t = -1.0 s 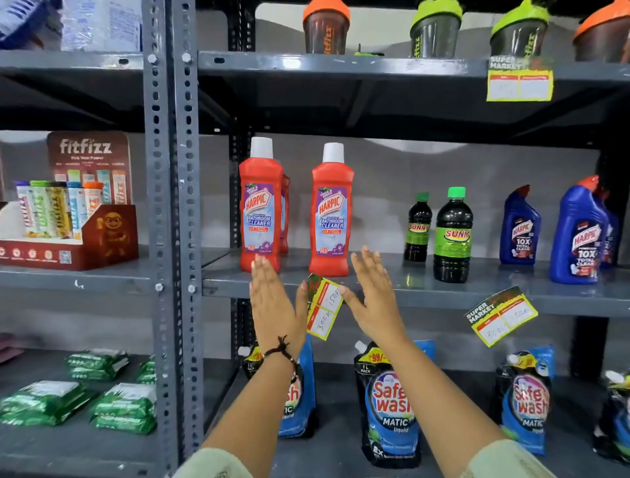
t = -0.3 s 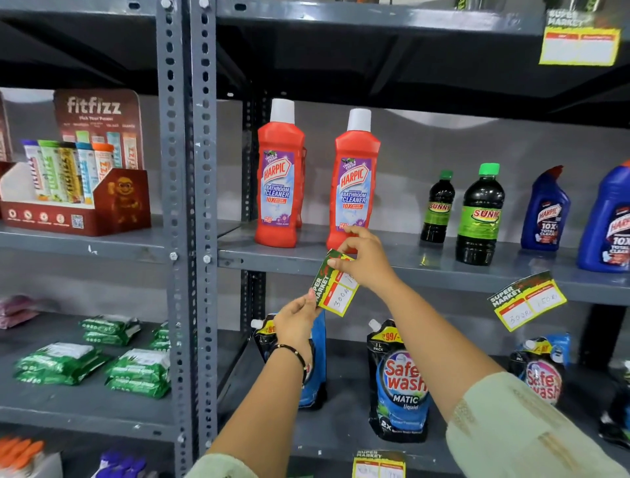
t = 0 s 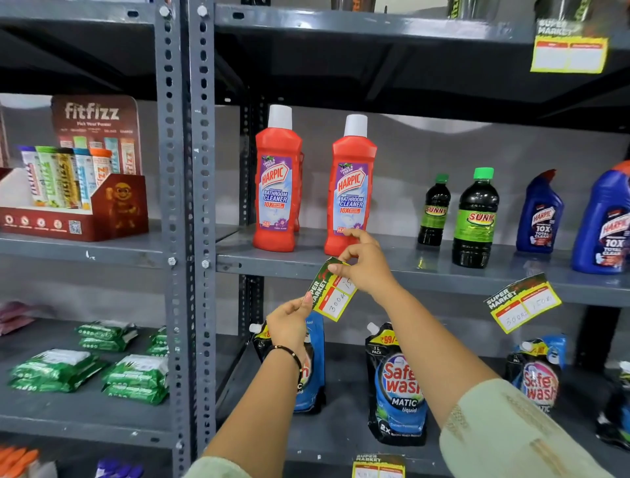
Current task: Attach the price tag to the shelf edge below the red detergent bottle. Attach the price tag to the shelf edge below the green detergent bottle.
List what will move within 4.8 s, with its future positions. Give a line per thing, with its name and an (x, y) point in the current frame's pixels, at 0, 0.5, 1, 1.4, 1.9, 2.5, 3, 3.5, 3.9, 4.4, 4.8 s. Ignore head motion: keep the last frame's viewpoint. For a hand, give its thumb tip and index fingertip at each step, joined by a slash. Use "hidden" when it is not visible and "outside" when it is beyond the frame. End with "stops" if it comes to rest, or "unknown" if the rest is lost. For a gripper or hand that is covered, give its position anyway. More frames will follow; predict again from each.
yellow supermarket price tag: (333, 290) (332, 303) (331, 295) (332, 289) (332, 289) (342, 290) (319, 288) stops
yellow supermarket price tag: (522, 303) (522, 303) (522, 303) (522, 303) (522, 303) (522, 303) (519, 302) (514, 304) (515, 310) (497, 323) (496, 308)
left hand: (311, 295)/(313, 299) (310, 289)/(309, 297) (316, 275)/(307, 284) (317, 264)/(306, 274) (314, 266)/(282, 264) (346, 267)/(324, 259) (491, 309)/(485, 313) (497, 297)/(501, 304) (492, 299)/(500, 303) (498, 302)/(481, 318) (496, 286)/(478, 308)
right hand: (330, 267)/(337, 264) (341, 283)/(352, 288) (344, 282)/(356, 290) (346, 275)/(359, 287) (334, 270)/(364, 274) (379, 275)/(419, 234) (538, 292)/(543, 272) (528, 278)/(530, 282) (526, 288)/(530, 292) (518, 311)/(524, 313) (521, 292)/(527, 298)

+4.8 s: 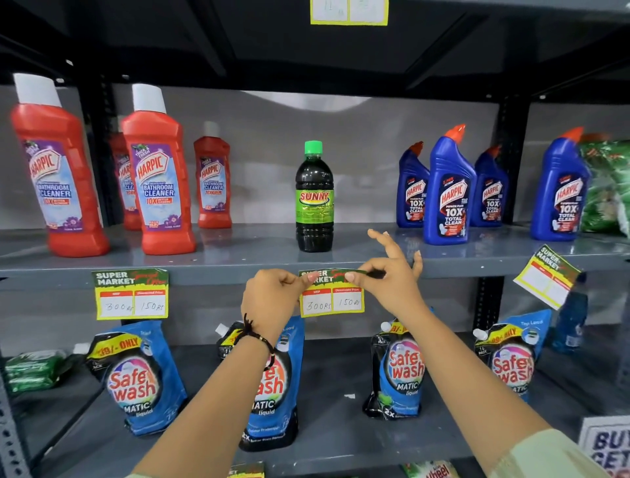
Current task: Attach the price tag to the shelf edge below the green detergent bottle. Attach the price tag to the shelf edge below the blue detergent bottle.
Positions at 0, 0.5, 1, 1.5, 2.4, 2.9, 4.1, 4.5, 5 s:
yellow supermarket price tag: (332, 293) (330, 289) (332, 289) (293, 289) stops
left hand: (315, 271)/(301, 296) (311, 264)/(285, 295) (309, 265)/(285, 297) (398, 255)/(374, 266) (547, 246)/(543, 248) (539, 247)/(532, 250) (536, 258)/(528, 263) (534, 262)/(522, 267) (537, 262)/(523, 240)
right hand: (347, 273)/(354, 279) (341, 270)/(362, 253) (331, 266)/(360, 227) (414, 265)/(434, 228) (569, 276)/(578, 276) (572, 272)/(586, 277) (569, 260)/(585, 264) (565, 256)/(577, 245) (554, 256)/(558, 241)

